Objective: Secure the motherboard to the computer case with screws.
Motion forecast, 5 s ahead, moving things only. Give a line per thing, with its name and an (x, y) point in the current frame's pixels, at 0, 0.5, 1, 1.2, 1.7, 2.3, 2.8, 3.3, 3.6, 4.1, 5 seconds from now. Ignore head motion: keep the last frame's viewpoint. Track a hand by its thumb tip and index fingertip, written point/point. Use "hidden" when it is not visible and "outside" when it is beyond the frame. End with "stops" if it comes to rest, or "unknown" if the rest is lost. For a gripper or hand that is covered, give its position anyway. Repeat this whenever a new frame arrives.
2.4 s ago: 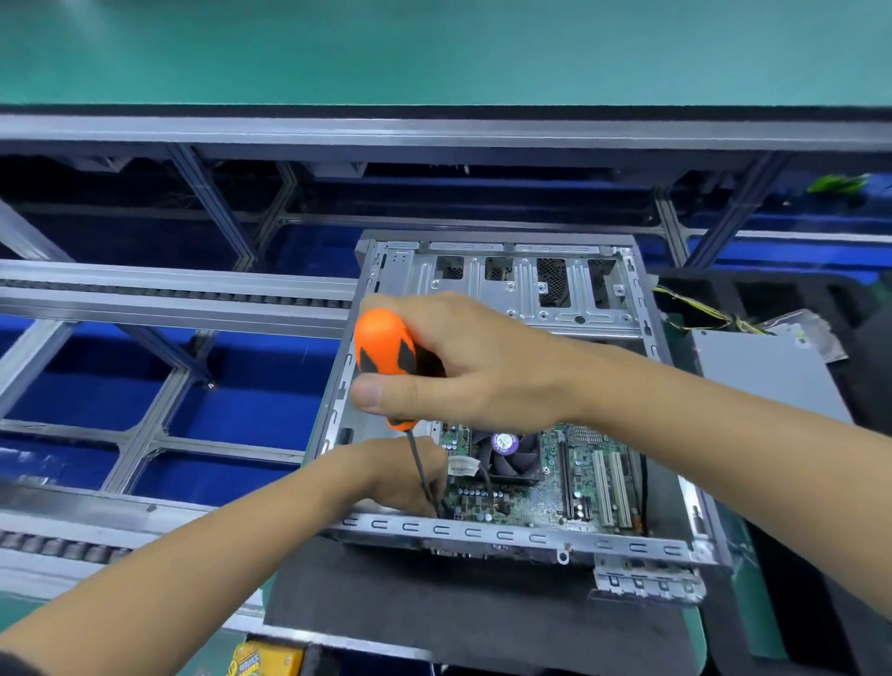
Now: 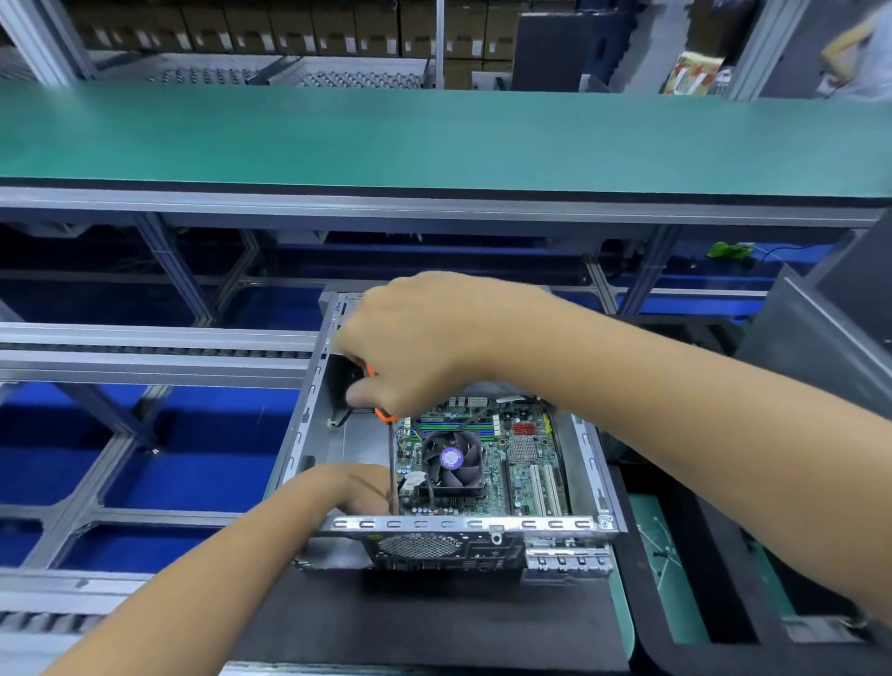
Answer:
orange and black screwdriver: (385, 414) (378, 417) (376, 410) (385, 413) (383, 421) (386, 403) (376, 403) (379, 398) (377, 398) stops
left hand: (378, 530)/(378, 538) (379, 516)/(376, 518) (384, 524)/(378, 530) (388, 523)/(385, 530) (394, 522)/(385, 530) (385, 524)/(384, 530) (383, 527)/(384, 534) (380, 533)/(382, 535) (380, 528)/(381, 535) stops
right hand: (357, 372)/(375, 357) (353, 374)/(363, 373) (383, 373)/(355, 381) (339, 361)/(381, 361) (331, 358)/(374, 354) (382, 369)/(367, 370) (370, 363)/(356, 370) (355, 363)/(380, 371) (386, 354)/(361, 362) (361, 365)/(359, 363) (330, 361)/(366, 359)

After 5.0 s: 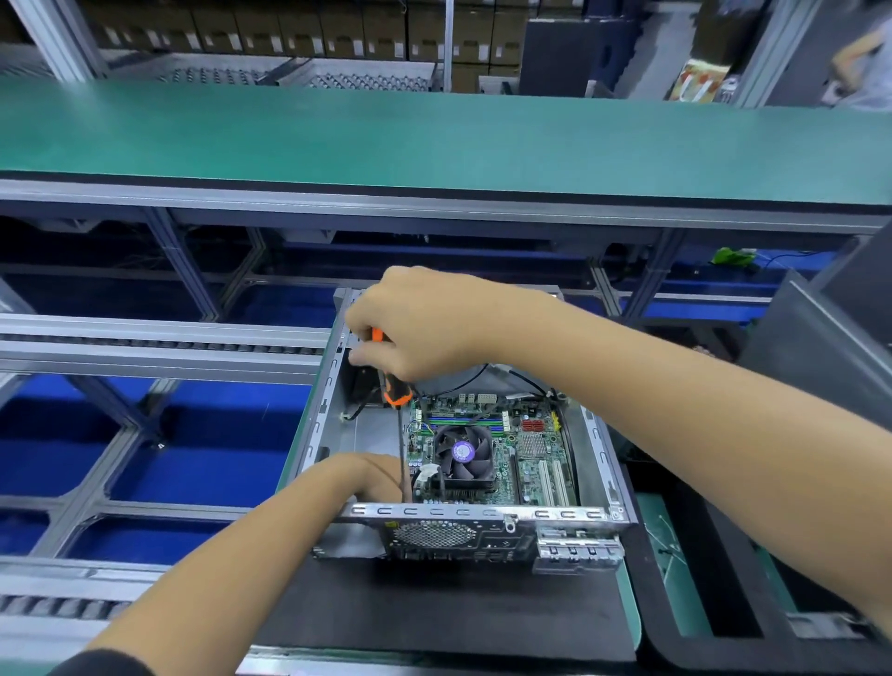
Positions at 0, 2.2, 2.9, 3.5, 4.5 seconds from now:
orange and black screwdriver: (396, 390) (409, 393) (441, 176) (525, 298) (506, 332)
left hand: (387, 514)/(398, 524) (387, 513)/(386, 518) (462, 380)/(451, 397) (490, 367)/(470, 329) (443, 339)/(450, 323)
right hand: (356, 349)/(391, 349) (397, 372)/(399, 352) (412, 189)/(440, 218) (530, 332)/(546, 320) (546, 349)/(533, 335)

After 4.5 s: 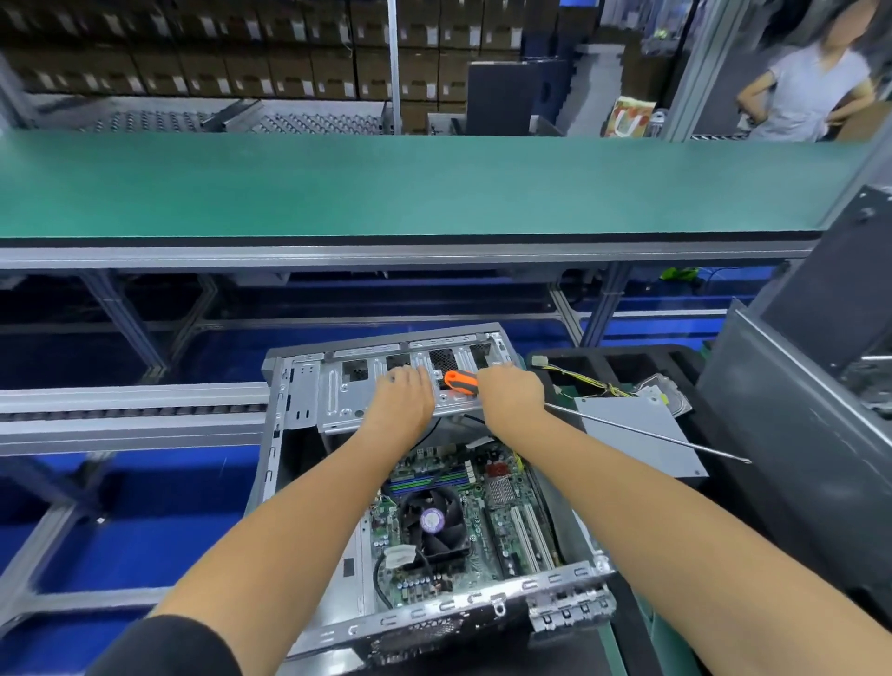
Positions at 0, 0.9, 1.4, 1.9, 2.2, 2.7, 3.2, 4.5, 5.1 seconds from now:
orange and black screwdriver: (467, 383) (359, 361) (331, 389) (352, 362) (432, 357) (420, 344) (455, 323) (788, 413) (769, 465)
open computer case with motherboard: (425, 485) (369, 485) (408, 489) (405, 484) (403, 483) (403, 486) (417, 495) (413, 486) (413, 486)
left hand: (401, 397)/(407, 378) (345, 422)/(321, 411) (340, 460)/(320, 447) (362, 419)/(354, 408) (379, 423)/(336, 373) (388, 427)/(347, 375) (402, 416)/(384, 392) (701, 528)/(699, 516) (653, 582)/(644, 569)
right hand: (509, 400)/(495, 384) (405, 351)/(379, 342) (366, 357)/(337, 356) (381, 370)/(368, 343) (461, 356)/(455, 322) (453, 347)/(448, 342) (451, 334)/(474, 333) (761, 427)/(814, 435) (744, 477)/(800, 481)

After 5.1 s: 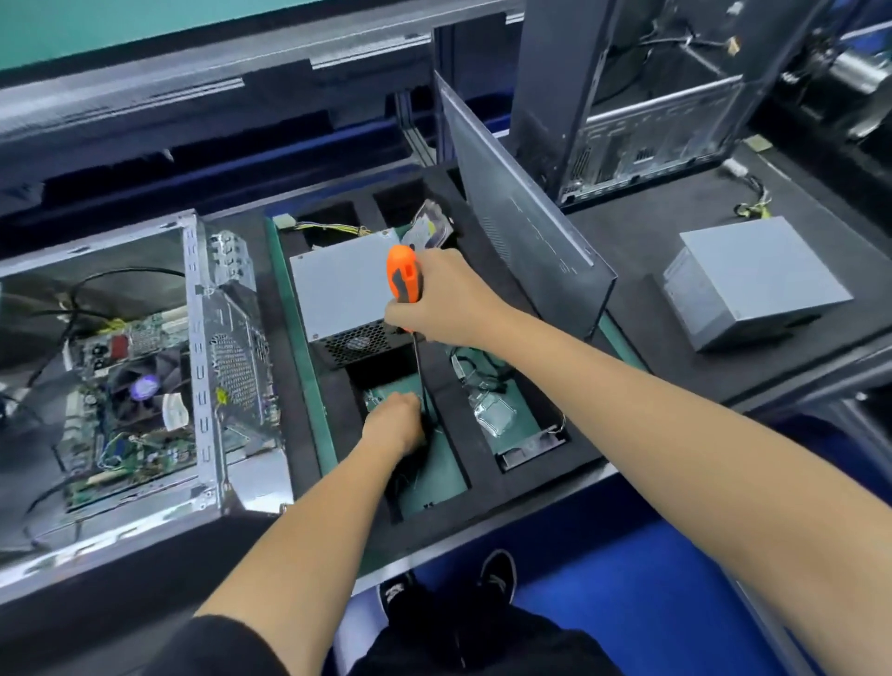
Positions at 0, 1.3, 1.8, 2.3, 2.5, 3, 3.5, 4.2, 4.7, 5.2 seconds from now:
orange and black screwdriver: (406, 286) (399, 165) outside outside outside outside outside outside outside outside
left hand: (406, 422)/(405, 411) (407, 405)/(406, 406) (355, 300)/(359, 302) (144, 298)/(140, 306) (74, 323)/(56, 333) (104, 328)/(88, 336) (130, 322)/(130, 322) (154, 315)/(154, 307) (164, 305)/(158, 311) (168, 308)/(165, 305)
right hand: (396, 305)/(424, 296) (380, 189)/(413, 186) outside outside outside outside outside outside outside outside

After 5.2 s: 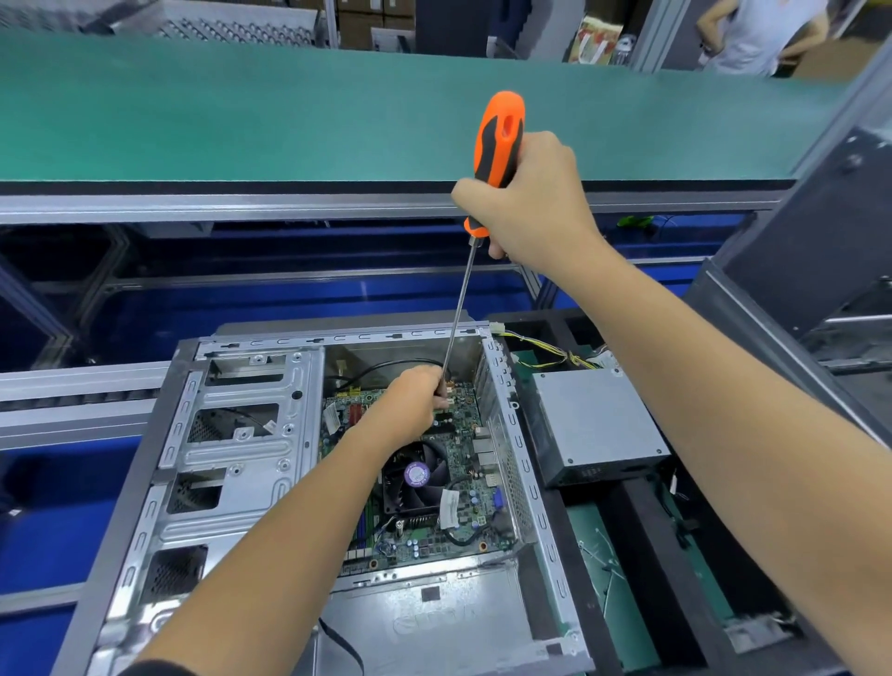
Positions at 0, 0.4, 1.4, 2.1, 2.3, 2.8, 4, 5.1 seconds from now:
orange and black screwdriver: (492, 164) (482, 175) (498, 204) (495, 225) (496, 225) (494, 229) (502, 252) (495, 247)
left hand: (433, 397)/(437, 395) (448, 403)/(451, 386) (480, 350)/(476, 355) (473, 348)/(465, 358) (474, 348)/(467, 357) (474, 361)/(468, 361) (464, 360)/(470, 372) (466, 394)/(462, 391)
right hand: (467, 188)/(505, 191) (457, 195)/(491, 200) (479, 217)/(506, 222) (478, 235)/(500, 240) (479, 235)/(502, 241) (476, 239)/(496, 247) (514, 232)/(494, 251) (508, 233)/(485, 237)

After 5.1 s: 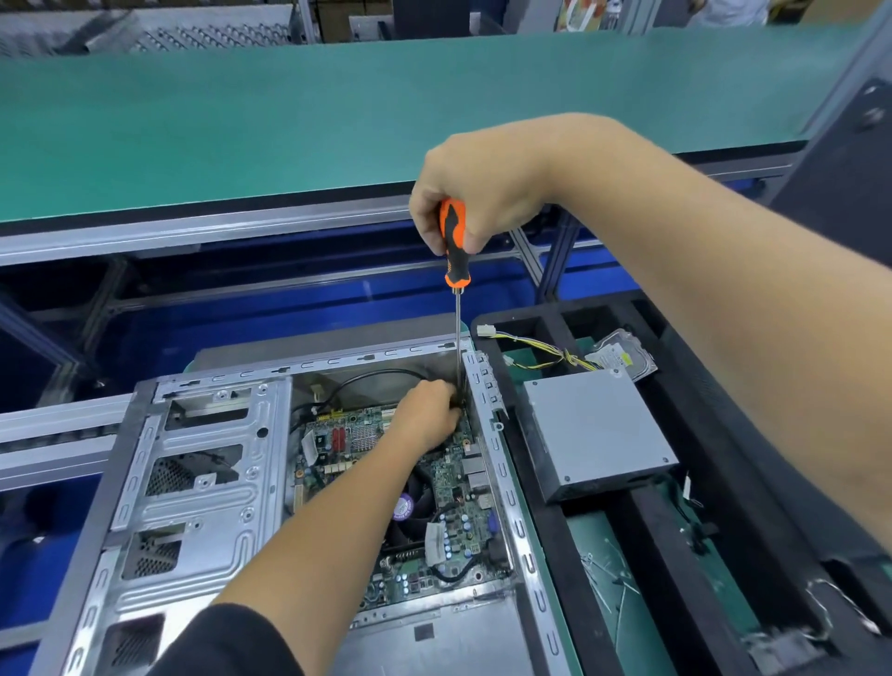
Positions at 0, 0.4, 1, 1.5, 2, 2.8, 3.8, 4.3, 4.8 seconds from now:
orange and black screwdriver: (456, 261) (468, 268) (451, 267) (461, 275) (467, 262) (458, 271) stops
right hand: (470, 243)/(442, 251) (426, 235)/(469, 230) (449, 228)/(435, 243) (429, 226)/(464, 241) (455, 226)/(459, 243) (443, 243)/(443, 243) (429, 222)/(463, 227) (447, 232)/(449, 238) (426, 251)/(443, 231)

